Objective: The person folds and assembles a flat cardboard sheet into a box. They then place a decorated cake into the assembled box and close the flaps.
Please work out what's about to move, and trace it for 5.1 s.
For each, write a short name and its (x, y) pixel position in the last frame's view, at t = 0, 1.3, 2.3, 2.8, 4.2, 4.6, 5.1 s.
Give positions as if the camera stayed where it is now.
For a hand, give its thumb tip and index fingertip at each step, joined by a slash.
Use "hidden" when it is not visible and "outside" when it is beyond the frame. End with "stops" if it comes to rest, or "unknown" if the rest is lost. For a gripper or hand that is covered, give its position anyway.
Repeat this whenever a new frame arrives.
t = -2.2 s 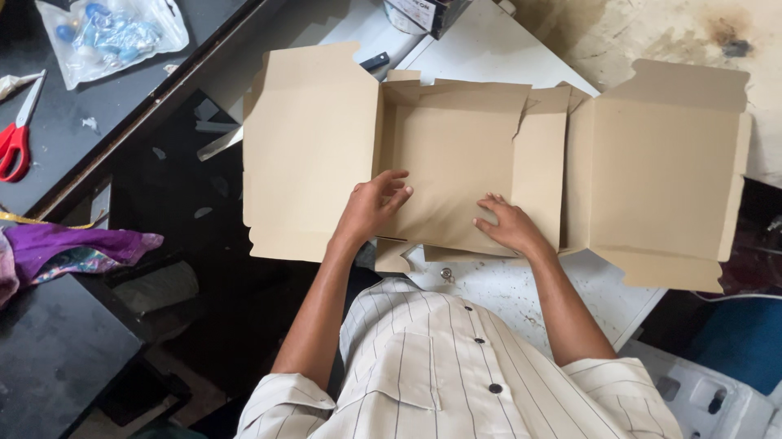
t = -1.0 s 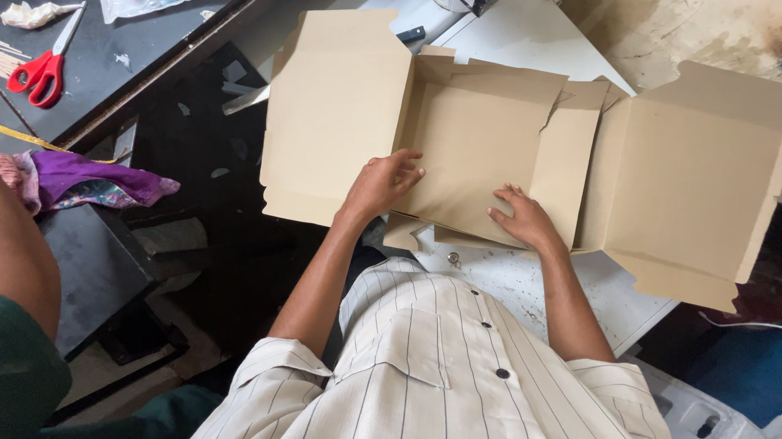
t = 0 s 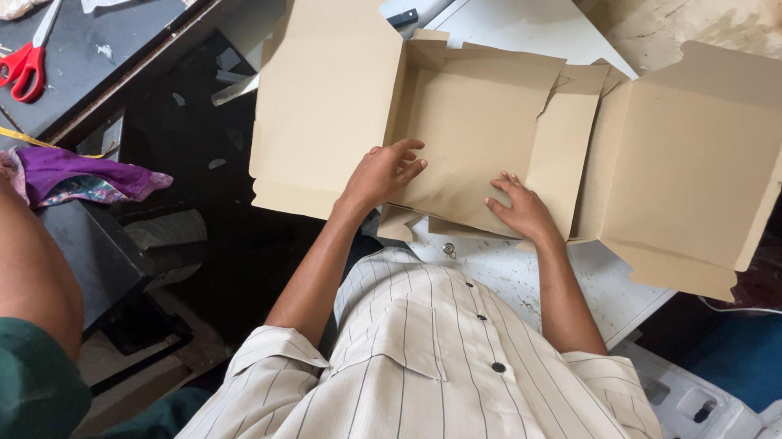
left hand: (425, 164)/(419, 147) (458, 175)/(452, 157) (503, 204)/(495, 184) (489, 193)/(482, 173) (9, 34)/(21, 28) outside outside
right hand: (484, 200)/(491, 181) (482, 198)/(490, 177) (490, 209)/(492, 187) (488, 208)/(490, 188) (339, 53)/(337, 40) outside outside

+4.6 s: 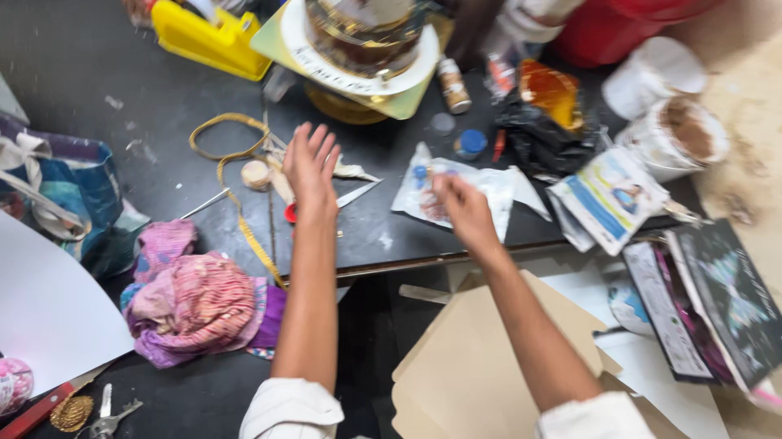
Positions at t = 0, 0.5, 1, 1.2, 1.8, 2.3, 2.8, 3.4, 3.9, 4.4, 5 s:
decorated cake on gold board: (357, 30) (357, 41) (378, 79) (383, 119) (476, 299) outside outside outside outside stops
left hand: (299, 133)/(308, 127) (310, 108)/(336, 99) (320, 121)/(349, 94) (353, 144)/(390, 125) (446, 301)/(489, 308) outside (620, 421)/outside (574, 393)/(560, 415) (590, 399)/(555, 395) (597, 404)/(568, 409) (658, 401)/(640, 370)
right hand: (439, 184)/(430, 183) (416, 119)/(417, 107) (419, 195)/(424, 182) (425, 247)/(428, 229) (602, 404)/(567, 373) outside outside outside outside outside outside

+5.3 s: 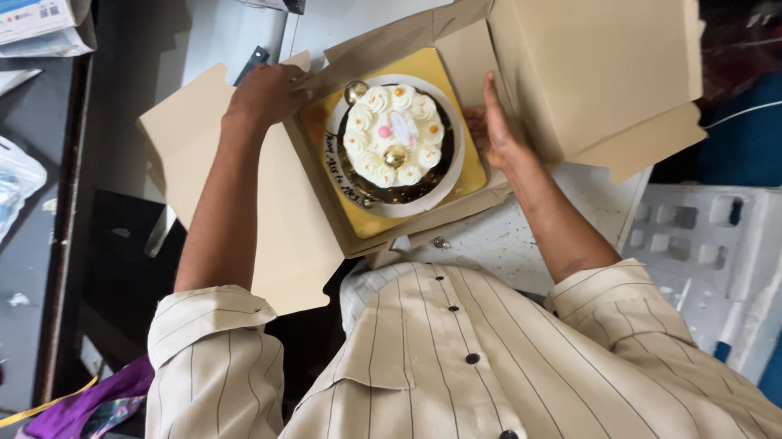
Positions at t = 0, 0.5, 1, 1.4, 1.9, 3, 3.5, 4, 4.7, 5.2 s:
brown cardboard cake box: (403, 128) (407, 128) (401, 136) (408, 136) (408, 136) (400, 149) (397, 139) (395, 133) (406, 151) (412, 123)
left hand: (304, 92)/(299, 73) (321, 79)/(334, 65) (350, 73)/(380, 60) (359, 70)/(384, 61) (361, 74)/(390, 63) unknown
right hand: (492, 69)/(450, 114) (470, 68)/(467, 71) (459, 27)/outside (465, 22)/outside (439, 32)/(422, 27) (526, 136)/(512, 120) (527, 191)/(513, 189) (491, 189)/(485, 189) (544, 166)/(542, 162) (586, 141)/(579, 129)

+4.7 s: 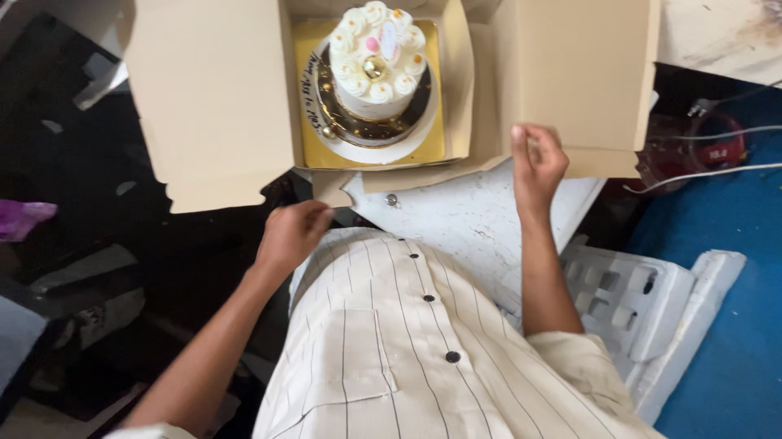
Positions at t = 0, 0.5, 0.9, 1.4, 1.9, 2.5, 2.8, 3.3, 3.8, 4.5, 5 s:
brown cardboard cake box: (389, 85) (400, 93) (390, 109) (398, 109) (432, 116) (433, 125) (426, 127) (408, 127) (391, 123) (419, 106) (428, 83)
left hand: (325, 212)/(321, 208) (289, 177)/(286, 174) (287, 183)/(281, 179) (312, 179)/(302, 172) (356, 153)/(343, 141) (331, 202)/(322, 167) (315, 185)/(327, 172) (366, 174)/(380, 155) (366, 159)/(374, 144) (388, 162)/(410, 156) (382, 166)/(393, 152)
right hand: (508, 138)/(506, 138) (545, 157)/(542, 150) (541, 112)/(524, 108) (535, 122)/(519, 119) (529, 101)/(514, 98) (526, 151)/(520, 147) (421, 193)/(424, 185) (401, 173)/(402, 166) (400, 165)/(404, 156) (407, 176)/(406, 173) (409, 170)/(403, 162)

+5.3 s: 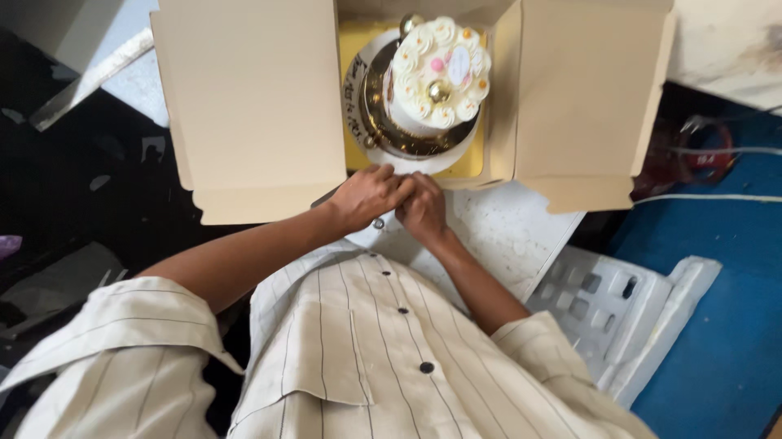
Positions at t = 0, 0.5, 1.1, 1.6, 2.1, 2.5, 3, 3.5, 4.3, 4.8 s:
brown cardboard cake box: (418, 100) (420, 105) (418, 125) (412, 122) (412, 111) (415, 115) (413, 112) (412, 105) (408, 112) (416, 100)
left hand: (384, 198)/(403, 184) outside outside (353, 3)/(357, 8) outside/(364, 1) outside outside/(359, 2) (348, 20)/outside outside (190, 123)/(156, 105)
right hand: (398, 198)/(397, 194) outside (398, 19)/(382, 12) (402, 18)/(377, 16) (408, 12)/(379, 12) (405, 4)/(375, 0) outside outside outside (617, 167)/(634, 170)

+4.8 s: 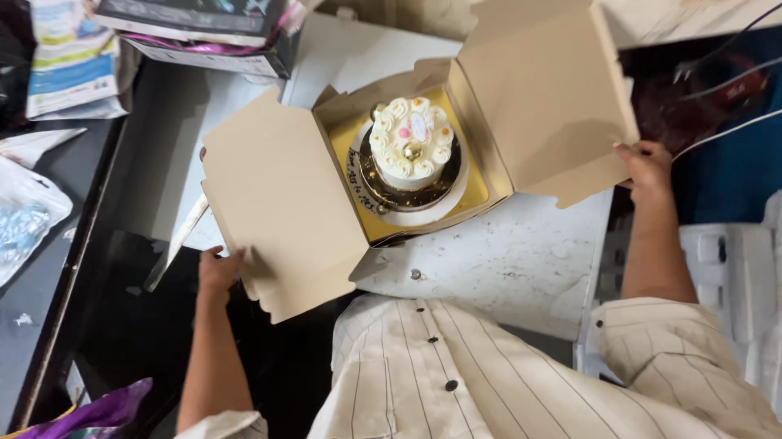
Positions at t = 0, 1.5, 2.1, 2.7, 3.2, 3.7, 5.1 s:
brown cardboard cake box: (412, 159) (399, 179) (399, 161) (386, 140) (398, 141) (410, 125) (394, 148)
left hand: (247, 246)/(222, 243) (277, 130)/(223, 73) (291, 121)/(280, 40) (439, 77)/(430, 66) (319, 162)/(308, 152) (320, 103)/(336, 98) (416, 99)/(429, 68)
right hand: (615, 139)/(636, 135) (542, 119)/(544, 87) (496, 139)/(487, 109) (428, 162)/(448, 108) (438, 158)/(441, 124) (496, 171)/(511, 140) (436, 163)/(453, 117)

